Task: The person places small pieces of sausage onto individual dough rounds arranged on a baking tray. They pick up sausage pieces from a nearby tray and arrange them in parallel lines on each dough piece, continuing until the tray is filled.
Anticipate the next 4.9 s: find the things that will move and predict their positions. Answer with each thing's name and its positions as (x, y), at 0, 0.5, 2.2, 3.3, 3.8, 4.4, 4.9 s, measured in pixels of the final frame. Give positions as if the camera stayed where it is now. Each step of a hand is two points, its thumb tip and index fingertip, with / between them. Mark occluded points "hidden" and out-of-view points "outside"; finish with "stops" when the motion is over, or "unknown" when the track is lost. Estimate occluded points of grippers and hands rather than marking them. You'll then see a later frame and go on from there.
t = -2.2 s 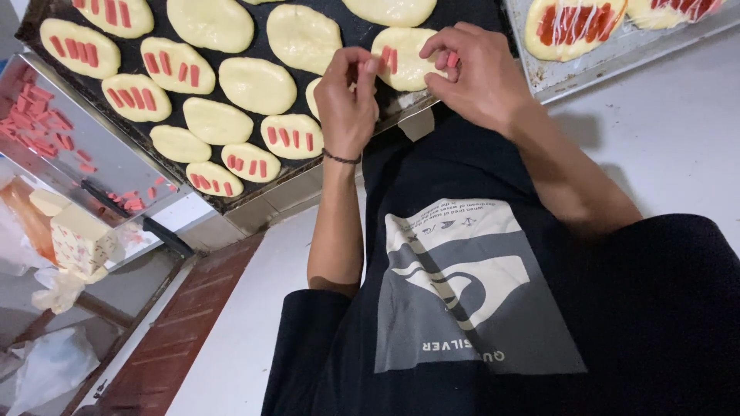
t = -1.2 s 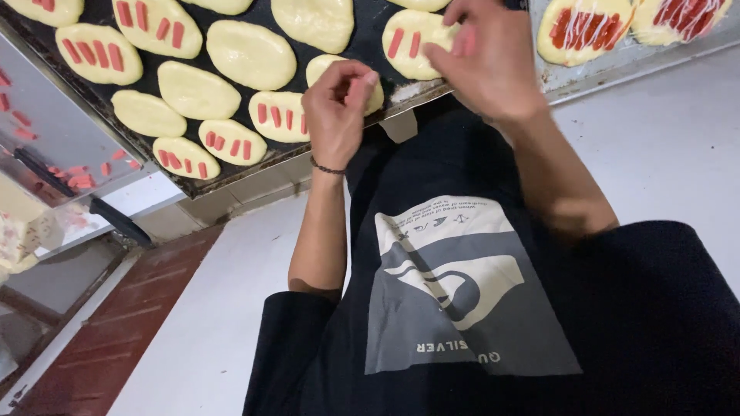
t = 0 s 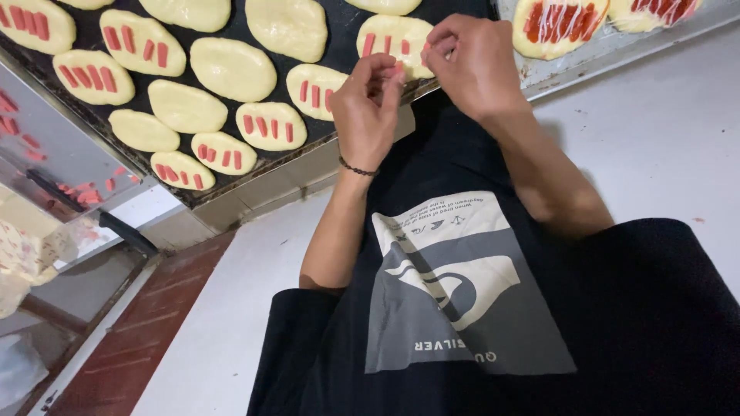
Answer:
first handful of sausage pieces: (474, 53) (477, 43) outside hidden hidden hidden hidden
left hand: (397, 70)/(394, 65) outside/(336, 9) (270, 48)/(275, 52) (18, 176)/outside unknown
right hand: (429, 49)/(431, 48) (468, 50)/(450, 31) outside (317, 22)/(325, 25) (160, 164)/(161, 158) (141, 176)/(142, 170) (158, 179)/(147, 174)

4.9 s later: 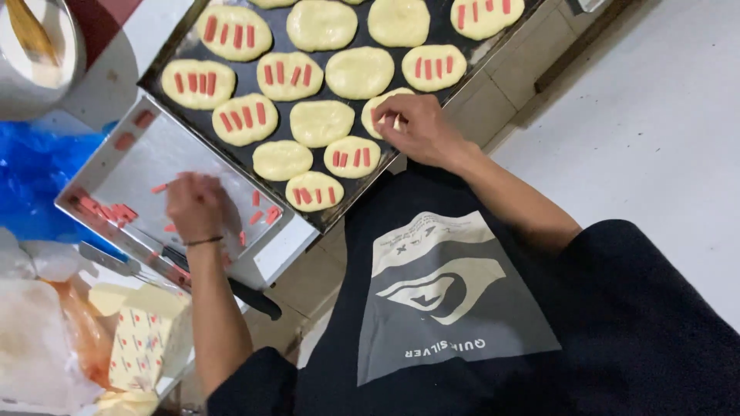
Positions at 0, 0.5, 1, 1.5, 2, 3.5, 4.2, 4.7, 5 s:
second handful of sausage pieces: (206, 194) (293, 150) (356, 54) outside outside outside outside outside outside
pink sausage strip: hidden hidden (315, 48) outside outside stops
left hand: (200, 174)/(196, 180) (256, 133)/(268, 138) (346, 4)/(344, 6) outside outside outside outside outside outside
right hand: (377, 123)/(370, 119) (293, 104)/(275, 134) (339, 28)/(332, 46) outside outside outside outside outside outside

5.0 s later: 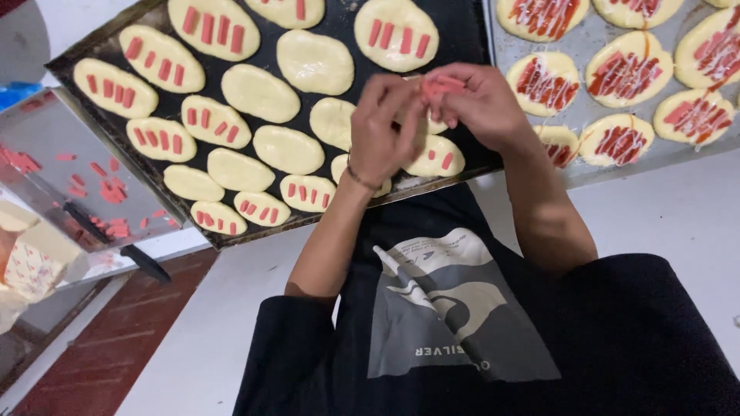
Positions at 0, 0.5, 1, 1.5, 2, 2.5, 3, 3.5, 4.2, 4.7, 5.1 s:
second handful of sausage pieces: (442, 87) (377, 112) (348, 130) (347, 131) (372, 126) (364, 140) (359, 135) (338, 147) (313, 161) (314, 170) (313, 164)
pink sausage strip: hidden hidden hidden (309, 77) (312, 58) (310, 64) stops
pink sausage strip: hidden hidden hidden hidden hidden hidden hidden (324, 84) (311, 92) stops
pink sausage strip: hidden hidden hidden hidden hidden hidden hidden hidden (217, 120) (204, 111) (204, 111)
left hand: (414, 96)/(419, 75) (287, 73)/(287, 79) (282, 94)/(283, 87) (292, 106)/(292, 106) (298, 94)/(298, 90) (304, 99)/(303, 102) (330, 140)/(333, 122) (324, 92)/(322, 101) (220, 121)/(226, 119) (259, 171)/(262, 155) (269, 168)/(266, 156)
right hand: (433, 101)/(419, 89) (366, 116)/(355, 109) (331, 137)/(336, 139) (331, 117)/(342, 124) (346, 128)/(346, 129) (354, 117)/(344, 116) (334, 139)/(340, 142) (360, 137)/(360, 124) (310, 173)/(284, 149) (289, 175)/(294, 166) (284, 168)/(288, 162)

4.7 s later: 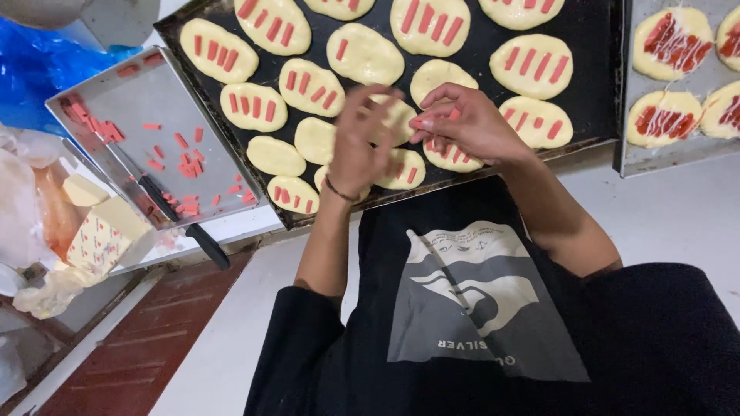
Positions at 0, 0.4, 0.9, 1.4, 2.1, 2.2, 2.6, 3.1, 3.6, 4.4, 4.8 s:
second handful of sausage pieces: (445, 118) (444, 111) (469, 97) (457, 110) (441, 109) (442, 103) (423, 87) (431, 90) (448, 101) (488, 96) (465, 97)
pink sausage strip: hidden (393, 110) (412, 95) (426, 113) (360, 48) (358, 56) stops
pink sausage strip: hidden hidden hidden hidden hidden hidden hidden (416, 94) (387, 64) (387, 72) (387, 72)
left hand: (389, 117)/(395, 97) (400, 113)/(395, 102) (390, 99)/(390, 83) (427, 114)/(424, 109) (360, 53)/(358, 53) (368, 68)/(368, 66) (385, 78)/(382, 81) (402, 104)/(409, 91) (389, 75)/(390, 74) (431, 80)/(428, 84) (440, 138)/(427, 130)
right hand: (417, 123)/(420, 116) (411, 117)/(415, 111) (449, 105)/(441, 89) (430, 116)/(431, 100) (414, 114)/(415, 105) (410, 111)/(417, 101) (404, 88)/(398, 68) (406, 99)/(409, 84) (441, 101)/(443, 99) (474, 104)/(491, 76) (462, 99)/(459, 96)

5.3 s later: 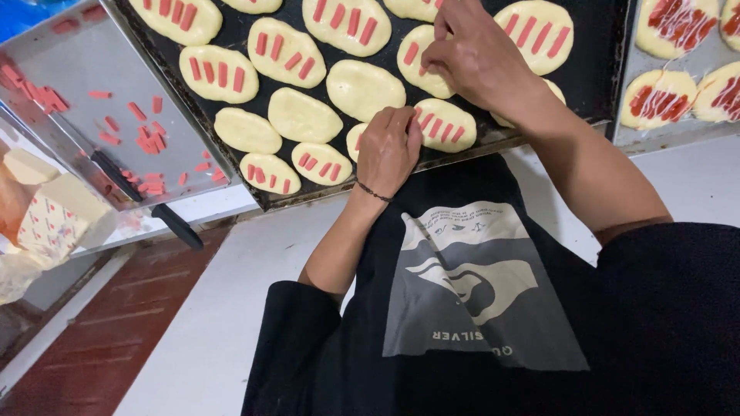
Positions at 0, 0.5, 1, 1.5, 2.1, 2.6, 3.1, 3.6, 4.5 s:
pink sausage strip: hidden hidden hidden hidden hidden (256, 137) (332, 81) (343, 90) (343, 90)
left hand: (414, 117)/(414, 113) (432, 84)/(433, 83) (157, 167)/(127, 161) (170, 169)/(163, 160) (166, 168)/(163, 163) (255, 148)/(256, 137) (340, 102)/(341, 103) (368, 125)/(373, 120) (362, 133)/(365, 128)
right hand: (422, 53)/(429, 58) (442, 34)/(438, 34) (220, 166)/(212, 160) (150, 142)/(155, 134) (435, 95)/(436, 97) (451, 92)/(454, 88) (436, 121)/(434, 115) (404, 126)/(403, 104) (344, 105)/(354, 101)

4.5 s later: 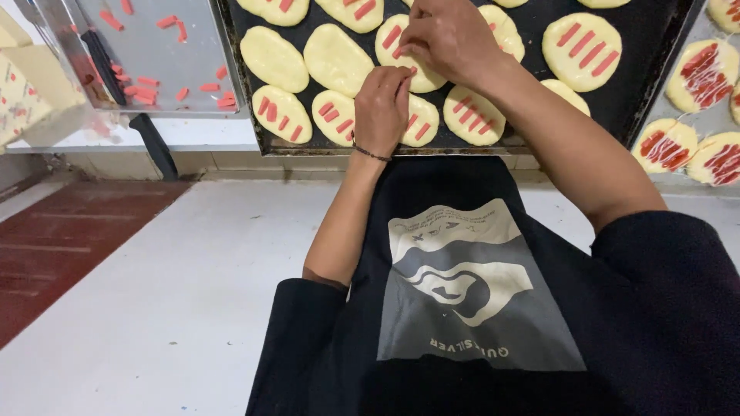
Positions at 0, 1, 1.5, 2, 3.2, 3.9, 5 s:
small bunch of sausage pieces: hidden hidden hidden hidden hidden (172, 119) (242, 89)
left hand: (408, 78)/(411, 74) (435, 73)/(426, 78) (171, 96)/(162, 86) (157, 96)/(154, 76) (183, 105)/(183, 101) (170, 125)/(180, 119) (246, 94)/(246, 81)
right hand: (395, 46)/(407, 44) (456, 75)/(456, 74) (291, 98)/(293, 91) (190, 61)/(198, 64) (198, 72)/(209, 73) (224, 108)/(227, 97) (280, 26)/(292, 24)

